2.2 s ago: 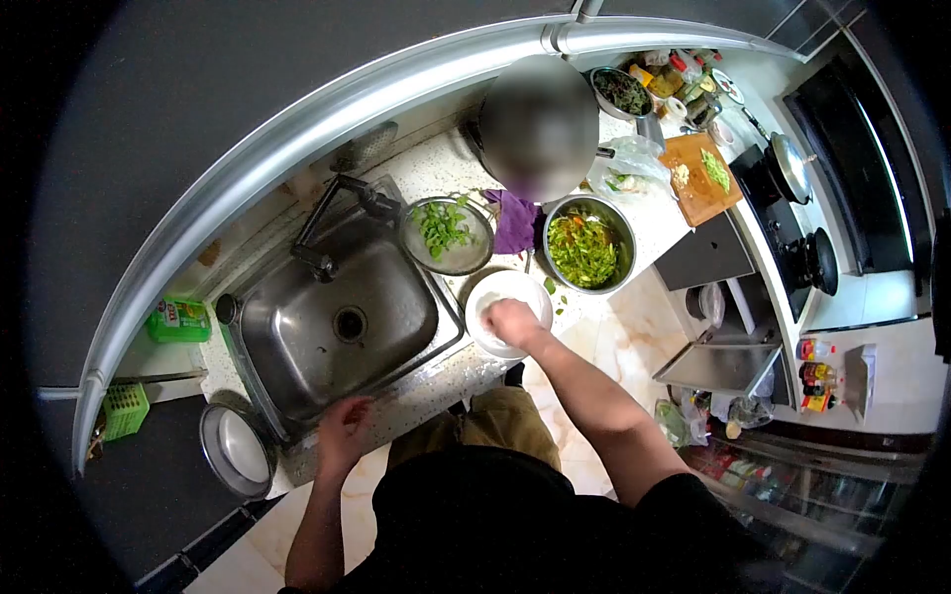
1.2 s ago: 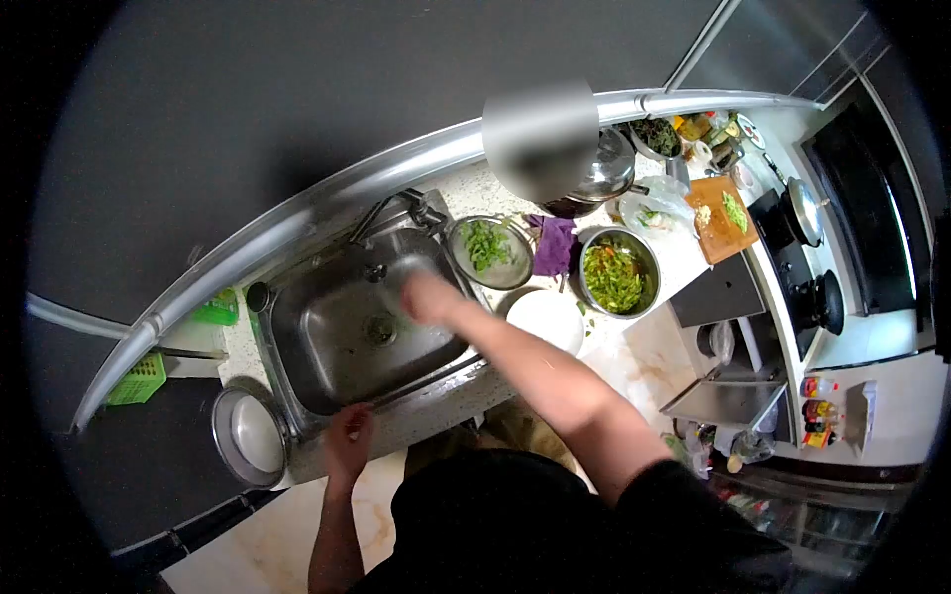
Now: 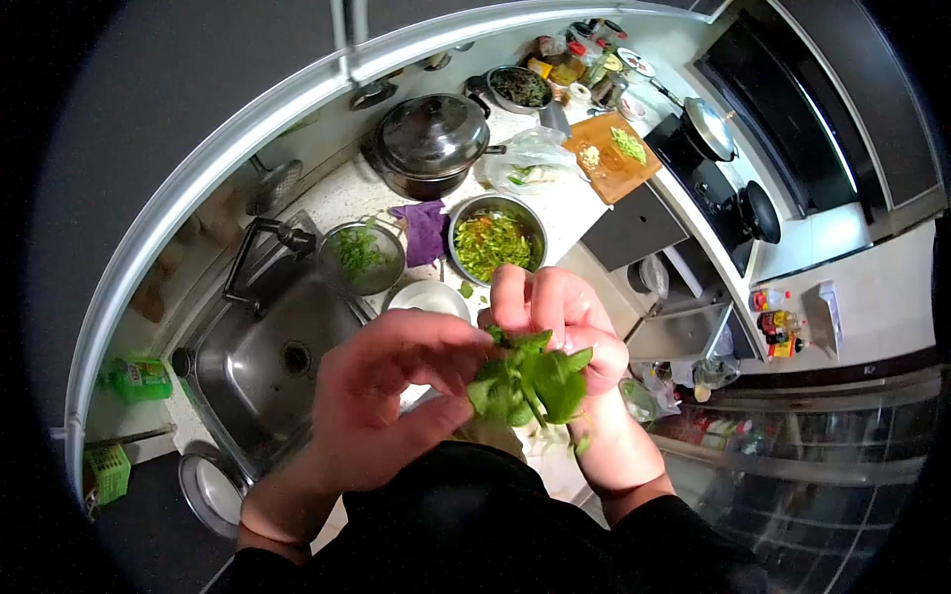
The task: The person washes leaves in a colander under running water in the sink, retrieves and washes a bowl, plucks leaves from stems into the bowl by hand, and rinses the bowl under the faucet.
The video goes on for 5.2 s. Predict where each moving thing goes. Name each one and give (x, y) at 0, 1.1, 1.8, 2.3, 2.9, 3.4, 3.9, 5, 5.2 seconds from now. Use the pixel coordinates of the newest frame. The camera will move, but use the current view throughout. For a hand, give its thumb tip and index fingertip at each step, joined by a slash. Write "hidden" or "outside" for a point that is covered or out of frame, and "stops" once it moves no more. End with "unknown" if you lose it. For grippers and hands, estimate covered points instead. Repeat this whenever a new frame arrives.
leafy green sprig: (529, 382) (611, 441) (538, 452) (514, 441) (507, 437) (484, 418) (519, 424) (526, 342) (512, 343)
left hand: (460, 400)/(459, 322) (530, 476)/(542, 466) (502, 428)/(494, 349) (482, 414)/(485, 335) (485, 426)/(483, 409) (449, 410)/(458, 402) (294, 338)/(280, 341) (485, 472)/(442, 450) (470, 440)/(493, 476)
right hand: (562, 338)/(544, 344) (651, 357)/(631, 379) (575, 410)/(589, 424) (589, 414)/(596, 417) (535, 422)/(557, 413) (504, 407)/(500, 370) (539, 373)/(533, 353) (550, 341)/(533, 322) (557, 349)/(561, 323)

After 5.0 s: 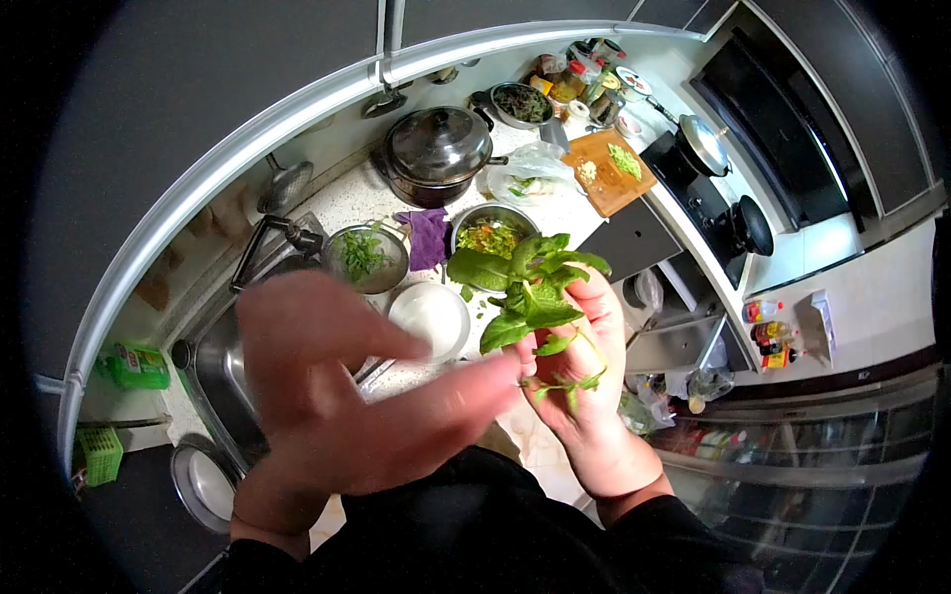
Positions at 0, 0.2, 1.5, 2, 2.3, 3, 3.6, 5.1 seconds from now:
leafy green sprig: (530, 294) (519, 291) (454, 289) (461, 284) (454, 285) (480, 253) (416, 331) hidden
metal mesh colander with leaves: (366, 258) (366, 258) (366, 258) (366, 258) (366, 258) (366, 258) (366, 258) (313, 316)
left hand: (496, 399)/(471, 334) (483, 374)/(506, 394) (442, 331)/(431, 282) (437, 329)/(430, 313) (436, 330)/(416, 316) outside (303, 389)/(290, 369) (291, 355)/(291, 346)
right hand: (551, 291)/(537, 278) (557, 296)/(561, 275) (479, 333)/(489, 318) (481, 337)/(486, 311) (467, 340)/(474, 318) (500, 277)/(504, 270) (427, 331)/(425, 330) (459, 330)/(462, 328)

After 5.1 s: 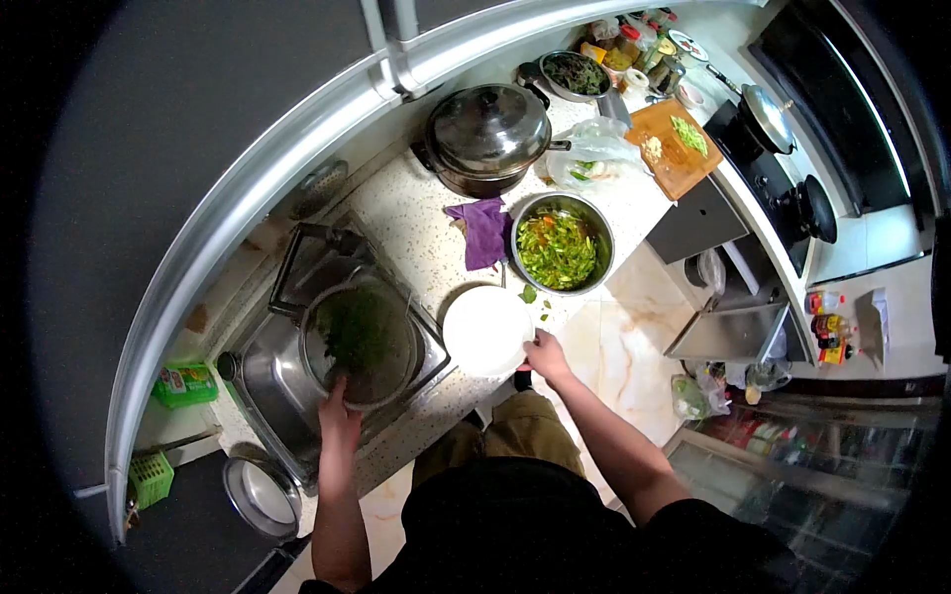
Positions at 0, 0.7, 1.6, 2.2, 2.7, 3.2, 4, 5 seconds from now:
white bowl: (487, 330) (429, 261) (429, 261) (429, 261) (428, 261) (384, 276) (348, 318) (328, 355)
metal mesh colander with leaves: (360, 346) (381, 391) (334, 430) (329, 417) (316, 425) (293, 467) (306, 467) (266, 505)
left hand: (340, 378)/(340, 366) (346, 424)/(346, 410) (317, 461)/(319, 450) (337, 442)/(328, 429) (334, 444)/(333, 433) (323, 478)/(322, 466) (336, 479)/(331, 469) (303, 518)/(300, 504)
right hand: (522, 340)/(524, 335) (495, 305)/(499, 290) (373, 369)/(370, 347) (372, 373)/(367, 358) (440, 285)/(439, 290) (411, 287)/(417, 258) (366, 296)/(347, 274) (326, 324)/(324, 332)

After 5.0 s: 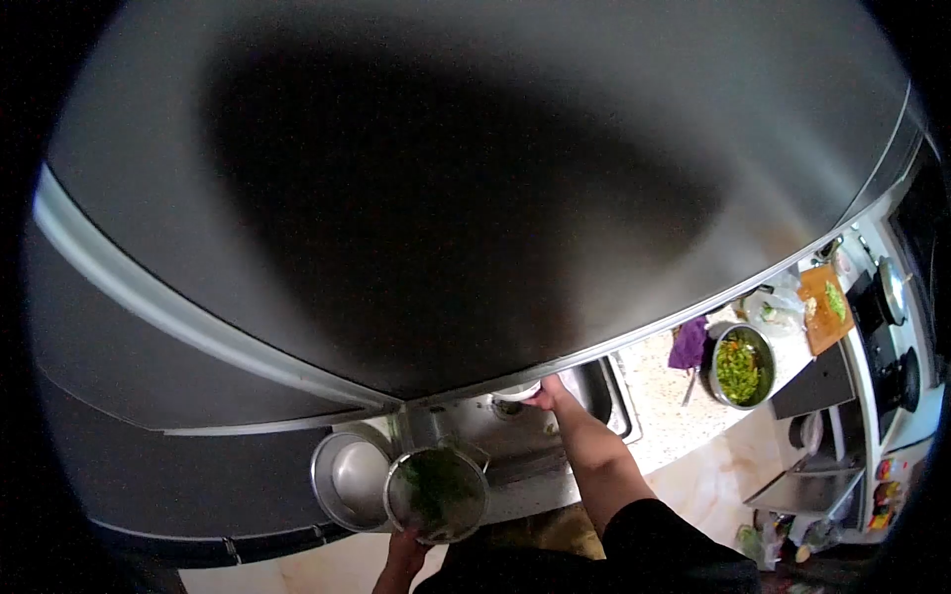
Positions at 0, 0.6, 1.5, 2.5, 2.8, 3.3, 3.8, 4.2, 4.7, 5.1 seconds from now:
white bowl: (517, 391) (527, 382) (518, 376) (551, 361) (555, 353) (552, 355) (548, 357) (542, 353) (591, 396) (660, 403)
metal mesh colander with leaves: (435, 496) (414, 495) (419, 497) (431, 490) (432, 492) (428, 493) (432, 494) (429, 496) (464, 482) (542, 459)
left hand: (421, 521)/(417, 507) (400, 522)/(399, 508) (403, 521)/(404, 507) (415, 515)/(416, 503) (415, 517)/(415, 503) (418, 526)/(412, 506) (414, 517)/(414, 503) (415, 522)/(412, 508) (447, 512)/(446, 495) (521, 488)/(515, 473)
right hand: (534, 363)/(522, 370) (551, 360)/(546, 358) (535, 375)/(547, 359) (587, 341)/(612, 332) (590, 339)/(607, 326) (589, 342)/(605, 328) (584, 344)/(603, 328) (579, 342)/(592, 328) (631, 392)/(625, 390) (695, 403)/(687, 400)

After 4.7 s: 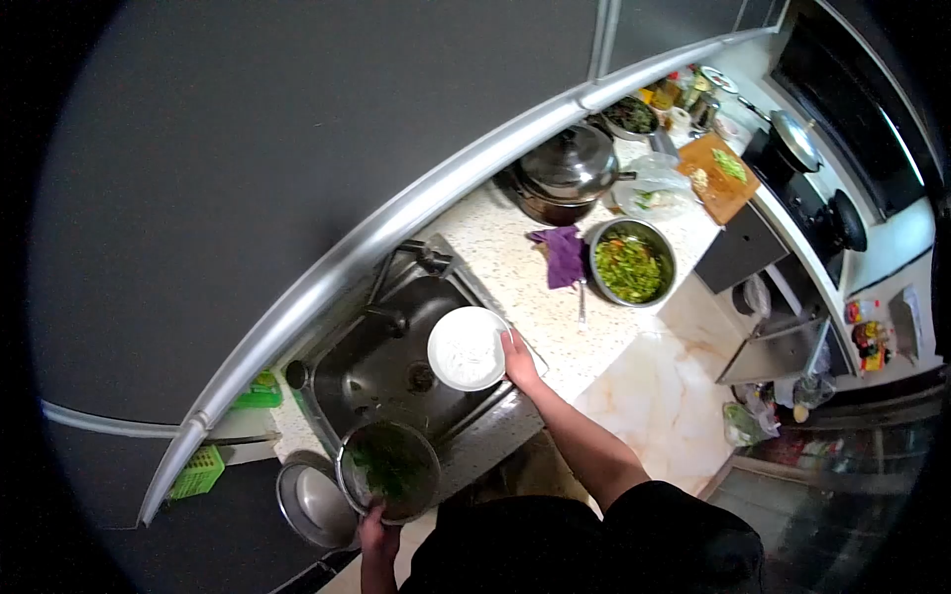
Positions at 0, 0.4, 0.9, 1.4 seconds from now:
white bowl: (470, 349) (547, 330) (558, 316) (541, 324)
metal mesh colander with leaves: (388, 472) (438, 428) (476, 401) (476, 385)
left hand: (385, 506)/(380, 490) (427, 463)/(421, 449) (458, 433)/(448, 425) (449, 421)/(451, 410)
right hand: (505, 332)/(505, 330) (584, 319)/(578, 317) (593, 307)/(587, 310) (550, 331)/(564, 301)

